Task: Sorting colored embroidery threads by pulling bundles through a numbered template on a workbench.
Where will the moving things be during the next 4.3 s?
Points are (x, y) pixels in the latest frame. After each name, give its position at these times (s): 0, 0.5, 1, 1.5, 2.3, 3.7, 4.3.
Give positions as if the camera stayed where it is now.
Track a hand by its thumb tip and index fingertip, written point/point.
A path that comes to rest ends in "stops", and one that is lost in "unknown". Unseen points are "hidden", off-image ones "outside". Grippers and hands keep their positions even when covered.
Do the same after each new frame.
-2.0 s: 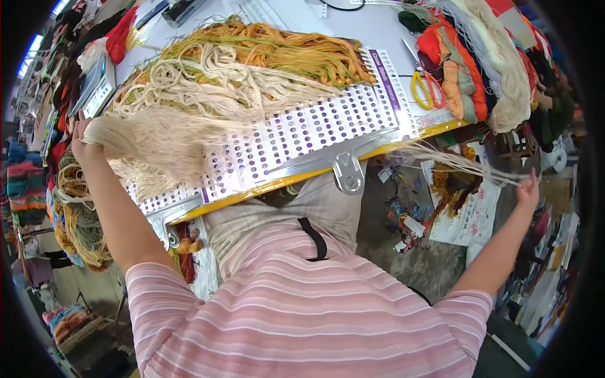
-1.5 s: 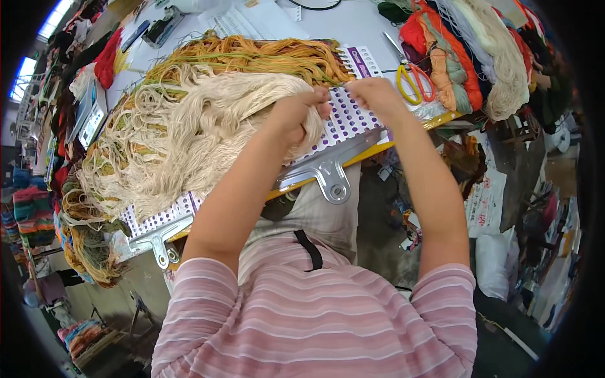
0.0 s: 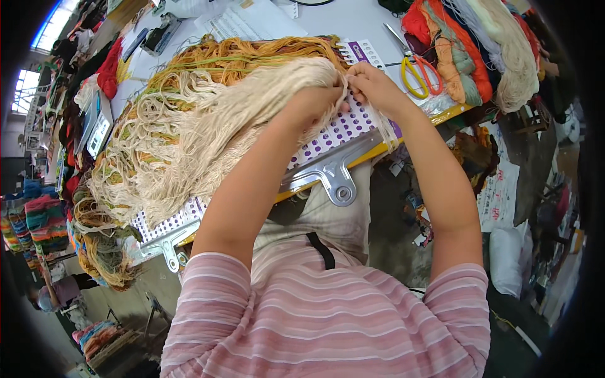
large cream thread bundle: (260, 102) (186, 121) (216, 113) (201, 126) (196, 133) (193, 139) (188, 146)
thin bunch of cream strands: (364, 104) (261, 82) hidden hidden hidden hidden hidden
thin bunch of cream strands: hidden hidden hidden (256, 140) (258, 157) (251, 141) (242, 143)
left hand: (342, 90)/(345, 87) (147, 74)/(149, 74) (231, 91)/(272, 78) (231, 129)/(245, 86) (232, 143)/(245, 93) (209, 140)/(244, 98) (219, 161)/(230, 99)
right hand: (347, 80)/(346, 80) (347, 86)/(346, 83) (262, 134)/(261, 125) (272, 140)/(264, 144) (274, 153)/(265, 158) (258, 154)/(254, 142) (257, 156)/(252, 154)

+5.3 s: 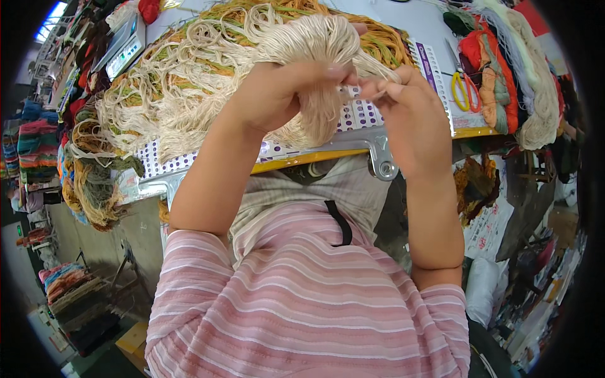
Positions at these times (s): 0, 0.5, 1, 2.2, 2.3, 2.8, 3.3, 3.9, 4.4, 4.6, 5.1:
large cream thread bundle: (307, 45) (207, 89) (291, 37) (335, 72) (350, 68) (330, 59) (256, 52) (313, 59) (300, 44) (302, 42) (312, 62)
thin bunch of cream strands: (380, 71) (478, 143) (516, 169) (382, 59) (391, 66) (404, 75) (343, 45) hidden hidden hidden hidden
thin bunch of cream strands: hidden hidden hidden hidden hidden hidden hidden (357, 62) (357, 92) (359, 90) (372, 69)
left hand: (351, 70)/(354, 30) (128, 52)/(122, 62) (374, 35)/(381, 38) (335, 24)/(343, 27) (350, 22)/(358, 27) (390, 57)/(381, 58) outside (327, 32)/(371, 30) (346, 63)/(356, 27) (348, 65)/(358, 29) (329, 35)/(378, 45)
right hand: (394, 76)/(387, 77) (527, 162)/(525, 157) (486, 99)/(484, 89) (416, 90)/(417, 88) (417, 86)/(421, 88) (415, 83)/(415, 77) (416, 78)/(415, 77) (374, 77)/(359, 74) (373, 87)/(356, 94) (376, 89)/(359, 94) (355, 76)/(345, 61)

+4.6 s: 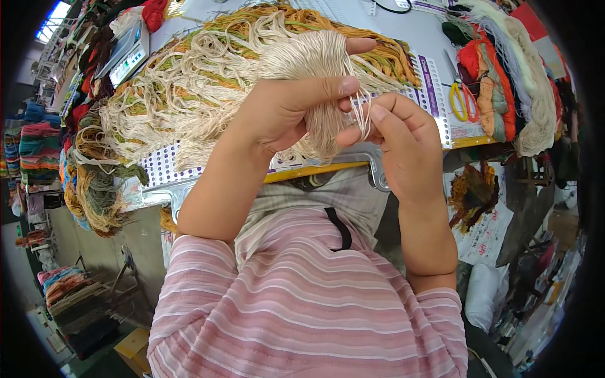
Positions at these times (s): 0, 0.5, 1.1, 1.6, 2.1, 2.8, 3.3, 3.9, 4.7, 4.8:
large cream thread bundle: (307, 61) (316, 81) (308, 71) (308, 70) (252, 98) (333, 70) (335, 78) (335, 76) (343, 76) (346, 76)
thin bunch of cream strands: (361, 109) (375, 88) (356, 86) (351, 87) (484, 146) (512, 151) (429, 91) (431, 94) (447, 112) (445, 112)
left hand: (351, 85)/(361, 47) (333, 56)/(380, 63) (341, 91)/(370, 62) (345, 95)/(372, 64) (151, 59)/(149, 66) (410, 76)/(413, 80) (411, 97)/(412, 106) (408, 86)/(405, 92) (417, 91)/(414, 99) (413, 84)/(408, 93)
right hand: (377, 108)/(361, 113) (358, 96)/(348, 80) (359, 117)/(357, 113) (370, 116)/(370, 110) (529, 150)/(527, 154) (452, 93)/(447, 92) (419, 94)/(418, 95) (422, 103)/(421, 95) (428, 92)/(425, 82) (426, 94)/(424, 86)

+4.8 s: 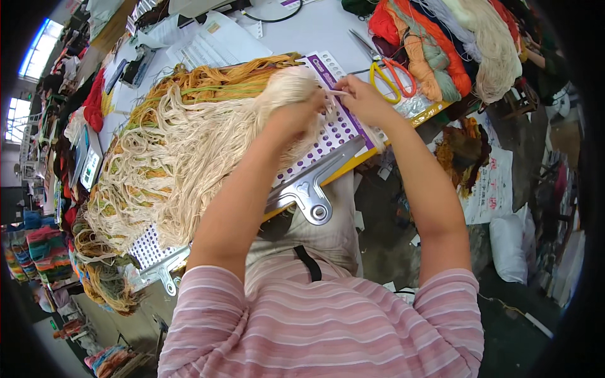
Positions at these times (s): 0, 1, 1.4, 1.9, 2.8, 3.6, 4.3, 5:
large cream thread bundle: (248, 123) (238, 134) (241, 134) (241, 139) (238, 137) (220, 136) (93, 253) (44, 319)
thin bunch of cream strands: (354, 113) (239, 111) (239, 111) (239, 111) (239, 111) hidden hidden hidden
left hand: (319, 94)/(321, 104) (305, 139)/(323, 113) (307, 146)/(326, 117) (313, 146)/(331, 124) (296, 118)/(303, 104) (274, 94)/(286, 90) (74, 287)/(120, 317) unknown
right hand: (343, 94)/(339, 85) (346, 119)/(336, 97) (344, 114)/(335, 93) unknown

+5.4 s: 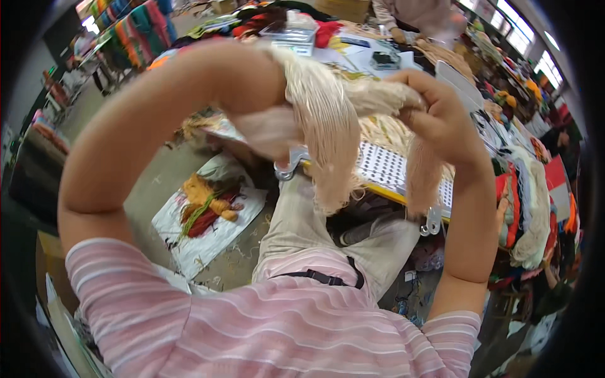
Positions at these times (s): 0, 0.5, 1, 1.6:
large cream thread bundle: (326, 104) (239, 197) (199, 205) (165, 164)
left hand: (288, 166)/(354, 132) (266, 194)/(267, 178) (170, 211)/(171, 191) (161, 168)/(163, 159)
right hand: (395, 109)/(387, 93) (241, 224)/(234, 157) (239, 210)/(226, 176) (296, 191)/(291, 180)

